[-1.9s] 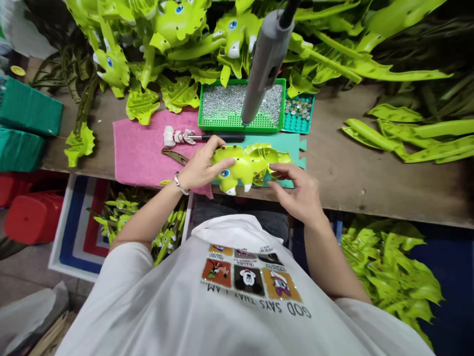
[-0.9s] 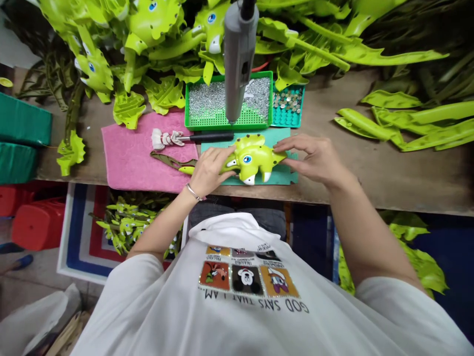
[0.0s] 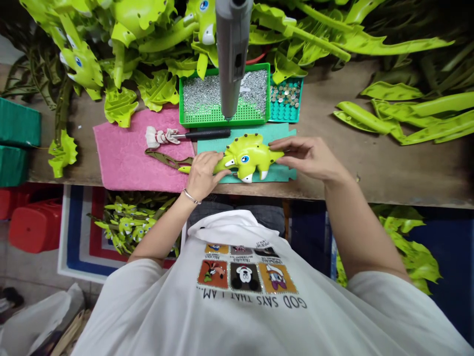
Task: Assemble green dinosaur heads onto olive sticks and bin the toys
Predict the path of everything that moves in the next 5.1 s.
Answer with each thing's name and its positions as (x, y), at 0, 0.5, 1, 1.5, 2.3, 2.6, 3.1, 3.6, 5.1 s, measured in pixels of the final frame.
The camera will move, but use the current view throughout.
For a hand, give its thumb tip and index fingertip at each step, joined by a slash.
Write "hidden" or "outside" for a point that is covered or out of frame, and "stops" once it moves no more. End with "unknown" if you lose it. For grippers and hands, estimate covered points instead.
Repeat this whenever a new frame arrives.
green dinosaur head shell with blue eye: (250, 158) (250, 156) (250, 151) (237, 152) (253, 173) (251, 174) (240, 166) (238, 165) (244, 163)
olive lattice stick: (164, 158) (166, 158) (164, 166) (149, 164) (171, 165) (165, 166) (156, 150) stops
left hand: (231, 172)/(224, 157) (227, 171)/(224, 150) (227, 167)/(225, 153) (199, 166)/(198, 145) (191, 181)/(188, 160) (221, 185)/(221, 162) (217, 173)/(216, 148) (220, 176)/(216, 147) (245, 187)/(241, 144)
right hand: (273, 160)/(270, 150) (272, 150)/(272, 146) (252, 174)/(248, 160) (253, 161)/(248, 154) (206, 184)/(192, 178) (279, 149)/(277, 146) (298, 125)/(294, 127) outside (449, 73)/(407, 102)

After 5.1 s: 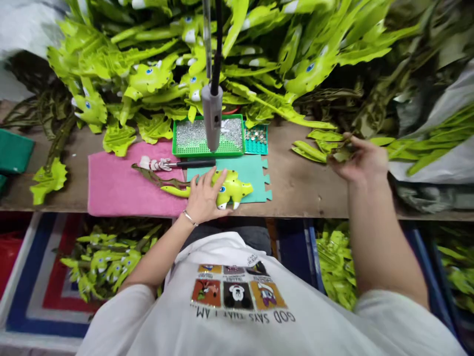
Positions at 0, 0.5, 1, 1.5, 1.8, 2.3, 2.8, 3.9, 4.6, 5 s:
green dinosaur head shell with blue eye: (228, 187) (226, 189) (227, 190) (193, 192) (182, 192) (188, 190) (186, 182) (189, 186) (183, 191) (186, 188)
olive lattice stick: (151, 176) (149, 179) (150, 180) (106, 166) (107, 165) (106, 154) (94, 147) (96, 144) (85, 142) (125, 156)
olive lattice stick: (357, 138) (295, 165) (290, 171) (268, 180) (254, 185) (255, 185) (251, 174) (254, 188) (256, 192) (245, 187)
left hand: (230, 208)/(225, 171) (229, 208)/(226, 174) (224, 207)/(226, 178) (201, 201)/(200, 187) (191, 199)/(185, 186) (197, 196)/(190, 186) (195, 190)/(189, 179) (199, 198)/(198, 185) (204, 204)/(195, 190) (207, 214)/(212, 222)
right hand: (350, 129)/(334, 144) (255, 179)/(252, 177) (237, 196)/(242, 182) (223, 202)/(222, 195) (332, 141)/(329, 131) (300, 135)/(314, 126) (286, 152)/(299, 143) (222, 201)/(212, 195) (215, 208)/(211, 198) (212, 199)/(214, 193)

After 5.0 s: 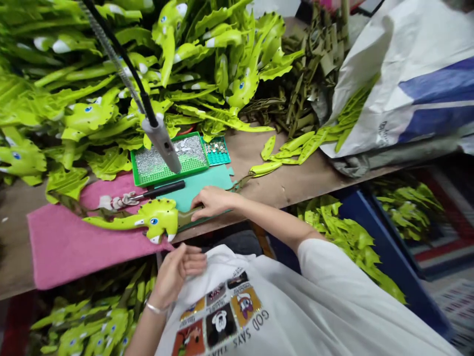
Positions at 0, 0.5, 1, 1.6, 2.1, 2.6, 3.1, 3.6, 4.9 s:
olive lattice stick: (76, 206) (78, 207) (81, 217) (79, 217) (80, 215) (81, 213) (84, 211) (82, 212) (76, 218)
olive lattice stick: (218, 200) (222, 197) (233, 198) (233, 193) (235, 191) (232, 191) (232, 189) (229, 190) (229, 194)
curved green cover piece: (268, 148) (271, 147) (256, 167) (231, 201) (231, 199) (222, 200) (226, 194) (224, 196) hidden
curved green cover piece: (266, 169) (266, 169) (266, 169) (266, 169) (266, 169) (266, 169) (266, 169) (266, 169) (218, 210)
left hand: (187, 239)/(196, 244) (198, 215)/(198, 202) (204, 223)/(199, 211) (214, 219)/(200, 209) (214, 220)/(201, 208) (209, 217)/(201, 207) (205, 216)/(203, 205) (204, 214)/(202, 205) (216, 214)/(206, 219)
right hand: (189, 221)/(190, 214) (264, 149)/(270, 145) unknown

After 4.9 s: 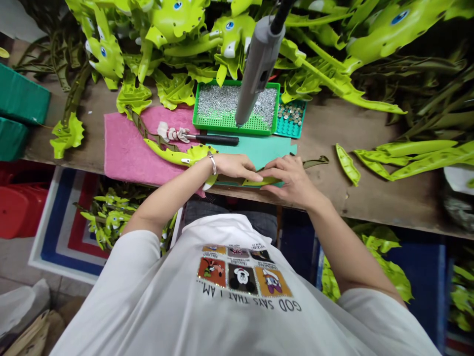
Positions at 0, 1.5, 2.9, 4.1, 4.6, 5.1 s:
green dinosaur head shell with blue eye: (199, 156) (198, 155) (200, 139) (198, 127) (206, 159) (239, 166)
olive lattice stick: (141, 127) (141, 124) (142, 117) (143, 105) (142, 121) (163, 142)
olive lattice stick: (285, 169) (281, 164) (284, 165) (273, 151) (270, 169) (309, 156)
curved green cover piece: (261, 180) (266, 174) (271, 164) hidden (263, 174) (301, 164)
left hand: (263, 182)/(246, 183) (253, 183)/(250, 176) (248, 160)/(267, 128) (290, 158)/(284, 156) (192, 163)/(201, 142) (210, 167)/(219, 152)
right hand: (260, 184)/(256, 177) (291, 168)/(288, 173) (255, 164)/(250, 155) (288, 159)/(286, 158) (277, 175)/(272, 161) (309, 168)/(294, 155)

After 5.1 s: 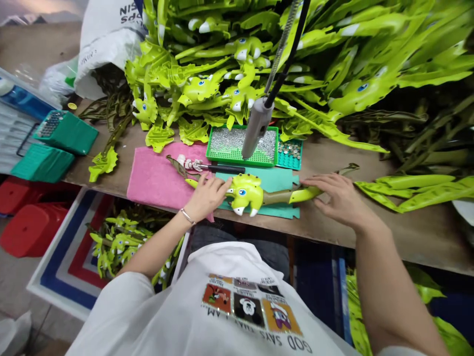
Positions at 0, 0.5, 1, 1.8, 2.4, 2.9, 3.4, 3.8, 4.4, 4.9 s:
bunch of small silver screws: hidden hidden (268, 145) (244, 199) (235, 204) (232, 206) (224, 203) (220, 205) (212, 207) (204, 205)
left hand: (220, 193)/(229, 180) (253, 188)/(259, 175) (263, 160)/(266, 153) (243, 192)/(251, 187) (234, 202)/(239, 194) (228, 202)/(235, 195) (219, 200)/(227, 192) (217, 200)/(225, 193) (210, 200)/(215, 194) (201, 201)/(208, 193)

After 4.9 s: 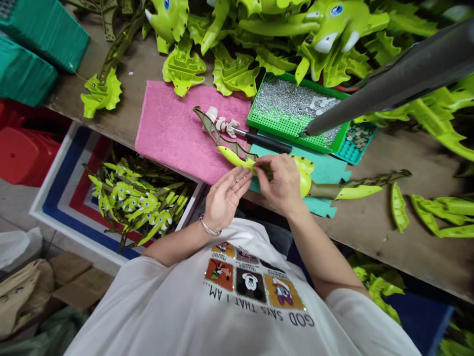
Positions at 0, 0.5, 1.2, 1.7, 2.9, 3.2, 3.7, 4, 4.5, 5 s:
olive lattice stick: (360, 183) (360, 183) (360, 183) (360, 183) (360, 183) (360, 183) (360, 183) (373, 183) (334, 193) hidden
curved green cover piece: (358, 192) (358, 192) (358, 192) (358, 192) (358, 192) (358, 192) (358, 192) (369, 189) hidden hidden
gray electric screwdriver: (393, 81) (393, 81) (393, 81) (393, 81) (393, 81) (393, 81) (393, 81) (393, 81) (389, 65) (327, 115)
bunch of small silver screws: (235, 182) (227, 178) (213, 167) (233, 192) (287, 199) hidden hidden hidden hidden hidden
left hand: (233, 176)/(242, 168) (222, 172)/(231, 163) (208, 164)/(214, 152) (229, 183)/(240, 176) (295, 192)/(305, 186) (341, 162)/(349, 153) (390, 148)/(406, 140) (246, 164)/(236, 157) (256, 168)/(238, 156) unknown
right hand: (258, 167)/(255, 166) (241, 172)/(237, 170) (225, 147)/(222, 144) (248, 190)/(243, 190) (301, 200)/(304, 200) (373, 198)/(400, 202) (347, 192)/(356, 190) (348, 195)/(352, 193) (313, 115)/(353, 61) (249, 130)/(257, 121)

